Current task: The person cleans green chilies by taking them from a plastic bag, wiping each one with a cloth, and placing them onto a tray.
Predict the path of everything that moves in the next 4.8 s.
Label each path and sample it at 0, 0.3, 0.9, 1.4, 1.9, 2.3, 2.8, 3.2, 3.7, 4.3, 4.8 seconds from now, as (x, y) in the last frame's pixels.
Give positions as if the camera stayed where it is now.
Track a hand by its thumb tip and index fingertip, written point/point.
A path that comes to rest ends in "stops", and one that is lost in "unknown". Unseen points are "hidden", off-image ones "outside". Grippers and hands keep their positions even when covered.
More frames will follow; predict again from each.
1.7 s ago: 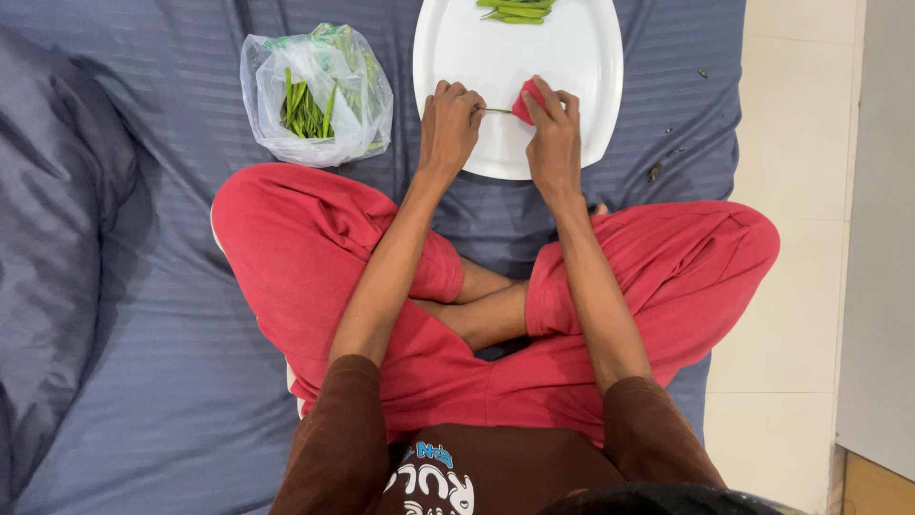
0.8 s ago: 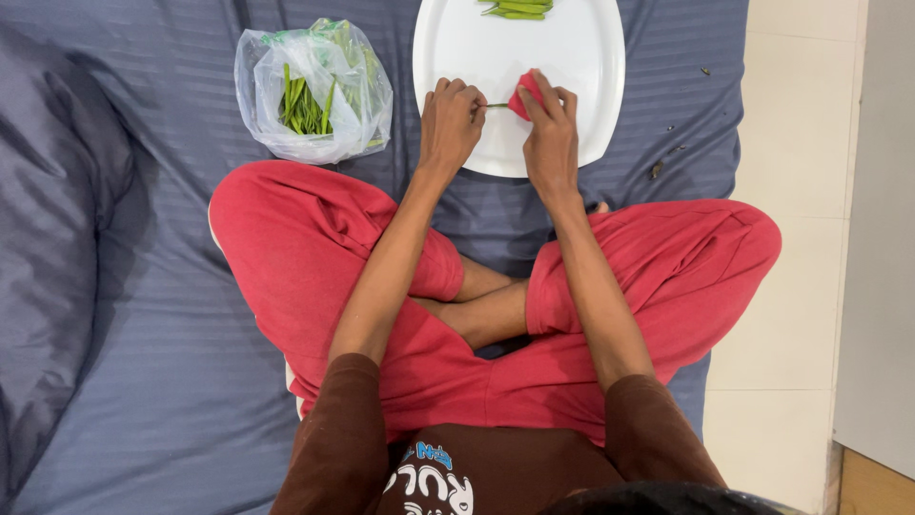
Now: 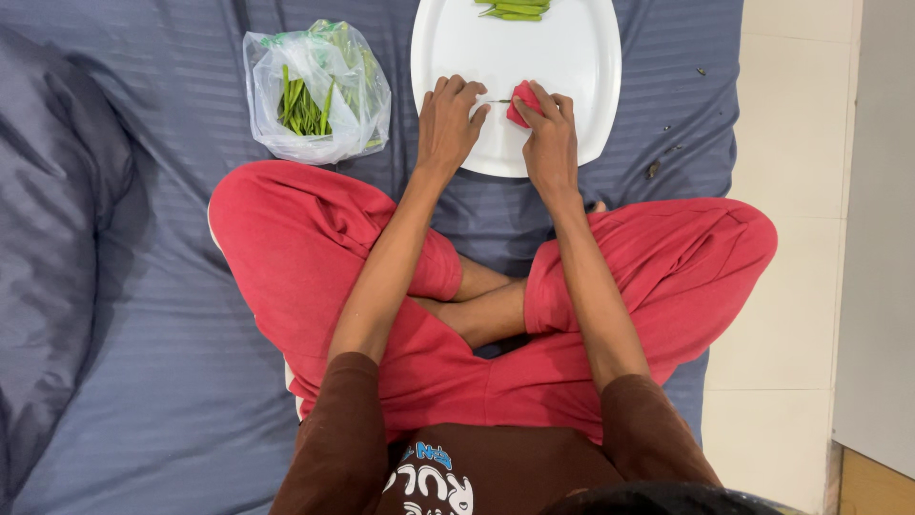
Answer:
red cloth: (523, 104) (527, 104) (501, 108) (537, 94) (514, 100) (509, 97) (527, 97) (501, 104) (532, 97) (507, 104) (528, 91)
left hand: (485, 108)/(481, 97) (485, 106)/(478, 105) (483, 104)/(476, 104) (479, 106)/(476, 104) (479, 107)/(473, 105) (478, 105)/(475, 104) (473, 106)/(471, 105) (472, 110)/(473, 105) (465, 114)/(470, 108) (468, 113)/(470, 107) (474, 107)/(471, 105)
right hand: (538, 132)/(517, 98) (542, 132)/(522, 99) (522, 135)/(494, 102) (550, 122)/(533, 85) (532, 128)/(509, 92) (527, 125)/(502, 91) (543, 128)/(522, 92) (521, 132)/(493, 100) (545, 126)/(528, 90) (525, 130)/(498, 101) (542, 123)/(522, 87)

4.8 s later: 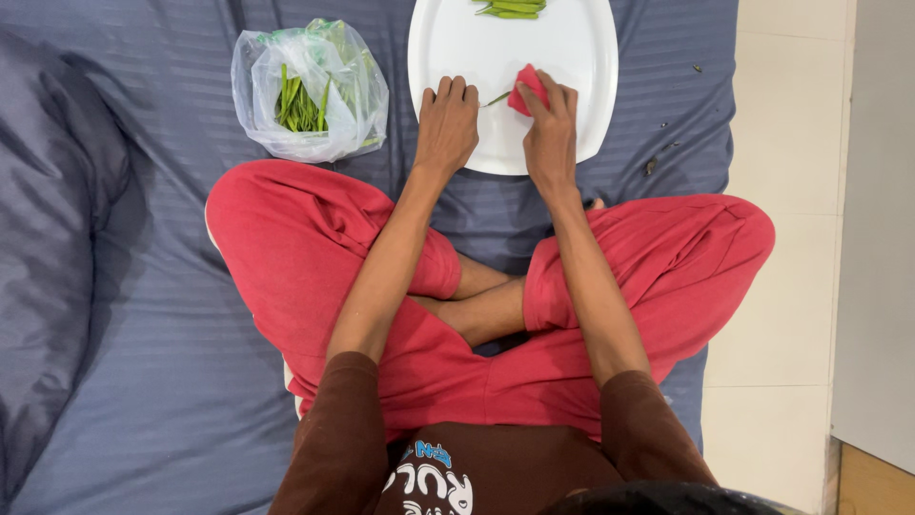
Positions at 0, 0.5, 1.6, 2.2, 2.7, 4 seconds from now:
red cloth: (526, 90) (540, 94) (555, 92) (548, 97) (541, 96) (560, 94)
left hand: (473, 107)/(470, 105) (471, 102)/(470, 99) (705, 477)/(740, 473) (433, 105)/(443, 81) (338, 99)/(327, 81) (489, 93)/(482, 84)
right hand: (541, 122)/(521, 87) (552, 125)/(536, 89) (563, 122)/(552, 86) (551, 123)/(543, 88) (553, 115)/(547, 75) (566, 96)/(565, 61)

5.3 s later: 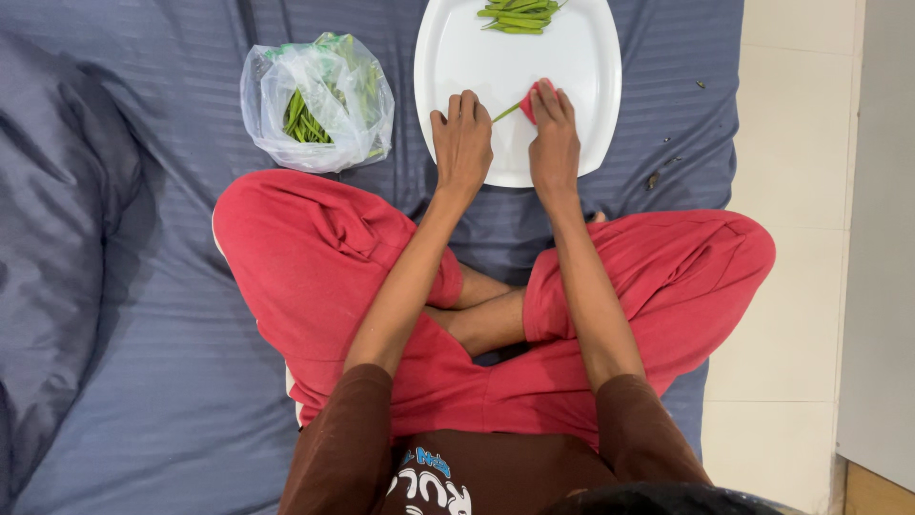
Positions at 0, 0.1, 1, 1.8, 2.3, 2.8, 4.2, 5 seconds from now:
red cloth: (535, 102) (538, 104) (531, 103) (542, 107) (500, 121) (540, 109) (510, 115) (549, 105)
left hand: (473, 129)/(479, 123) (472, 131)/(479, 123) (472, 131)/(473, 120) (477, 128)/(471, 122) (475, 127)/(469, 119) (474, 119)/(472, 116) (481, 121)/(463, 102) (483, 122)/(465, 104)
right hand: (551, 131)/(535, 88) (552, 128)/(540, 88) (544, 130)/(532, 91) (556, 131)/(541, 93) (520, 151)/(494, 116) (557, 136)/(542, 94) (531, 140)/(507, 105) (562, 128)/(550, 88)

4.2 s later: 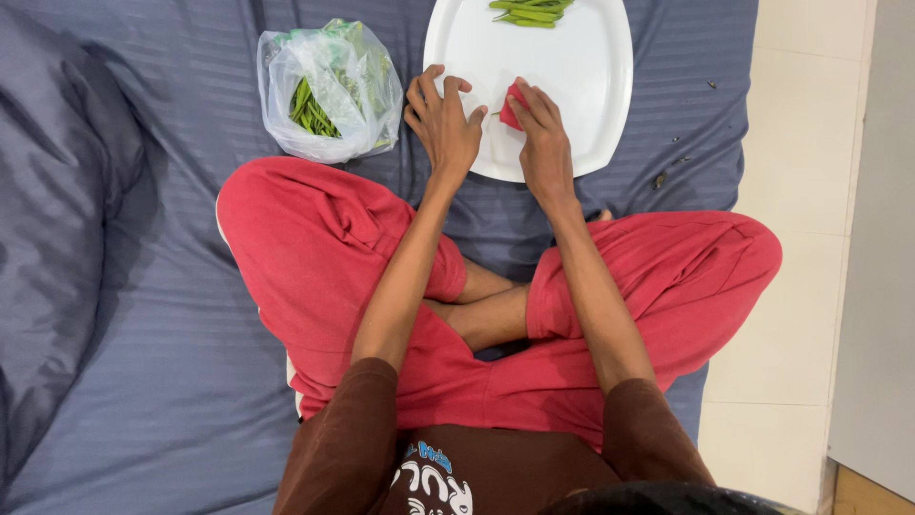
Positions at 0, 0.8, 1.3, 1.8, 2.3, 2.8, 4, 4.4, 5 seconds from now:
red cloth: (515, 107) (554, 98) (526, 108) (545, 100) (542, 89) (507, 104) (519, 102) stops
long green chili: (496, 113) (514, 106) (507, 109) (518, 110) (505, 109) (488, 110) (495, 109) stops
left hand: (484, 113)/(467, 93) (486, 114)/(469, 95) (486, 115)/(469, 96) (500, 128)/(499, 120) (485, 111)/(489, 96) (477, 106)/(466, 95) (478, 117)/(460, 97) (480, 116)/(461, 95) (483, 117)/(469, 97)
right hand: (535, 134)/(511, 98) (567, 122)/(555, 81) (545, 135)/(519, 106) (557, 134)/(536, 99) (554, 121)/(541, 75) (527, 127)/(505, 94) (539, 132)/(515, 93) (538, 128)/(517, 88) (536, 130)/(510, 100)

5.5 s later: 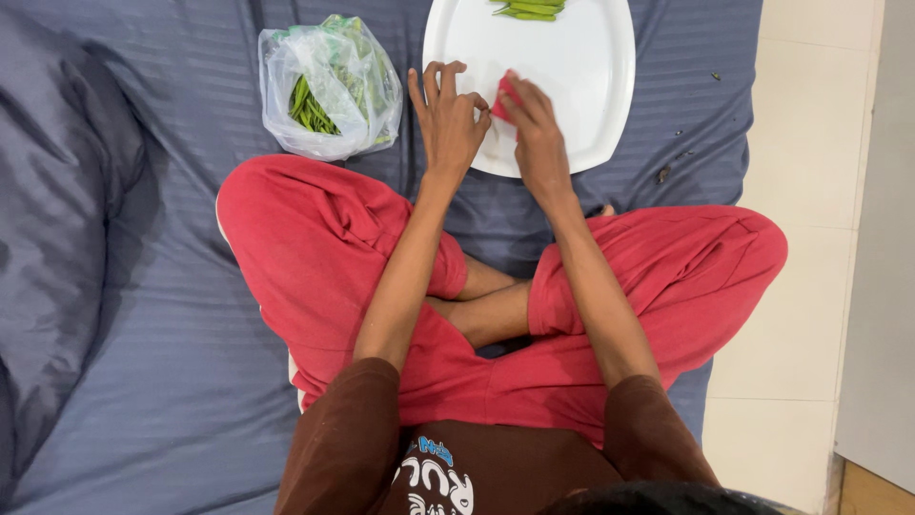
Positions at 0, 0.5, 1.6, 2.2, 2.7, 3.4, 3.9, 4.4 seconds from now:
red cloth: (506, 99) (528, 95) (541, 96) (524, 102) (512, 105) (556, 99) (552, 97) (550, 94)
left hand: (481, 114)/(479, 107) (483, 117)/(482, 114) (484, 119)/(484, 117) (486, 121)/(485, 116) (484, 119)/(487, 112) (500, 132)/(498, 129) (501, 111)/(501, 101) (503, 112)/(493, 102)
right hand: (521, 123)/(503, 94) (545, 122)/(528, 87) (552, 115)/(543, 80) (545, 134)/(520, 99) (529, 136)/(508, 103) (568, 121)/(557, 88) (566, 119)/(554, 85) (564, 115)/(552, 80)

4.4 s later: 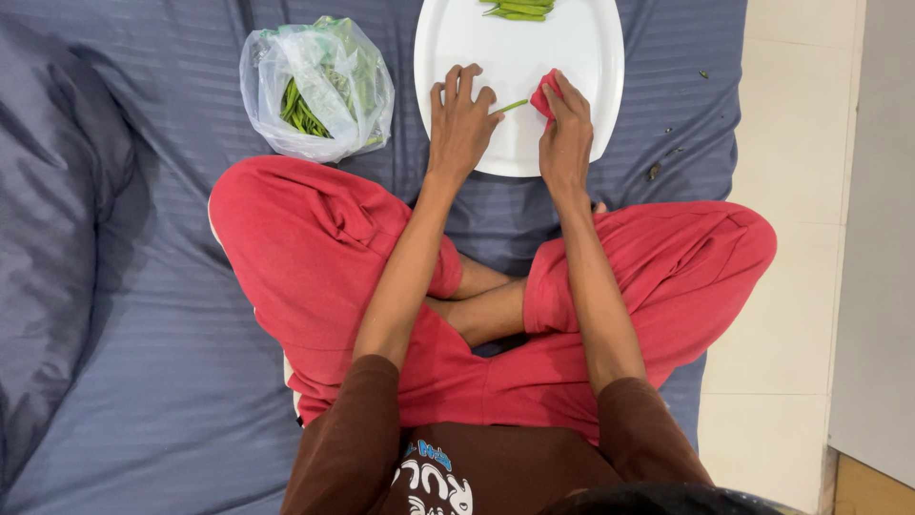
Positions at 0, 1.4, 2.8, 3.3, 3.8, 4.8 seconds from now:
red cloth: (545, 96) (503, 115) (530, 96) (499, 112) (538, 107) (527, 92)
long green chili: (510, 107) (488, 111) (499, 108) stops
left hand: (498, 114)/(488, 104) (481, 112)/(472, 100) stops
right hand: (559, 117)/(547, 82) (528, 141)/(499, 107) (551, 124)/(535, 88) (523, 140)/(496, 102) (554, 126)/(540, 92) (547, 124)/(529, 80)

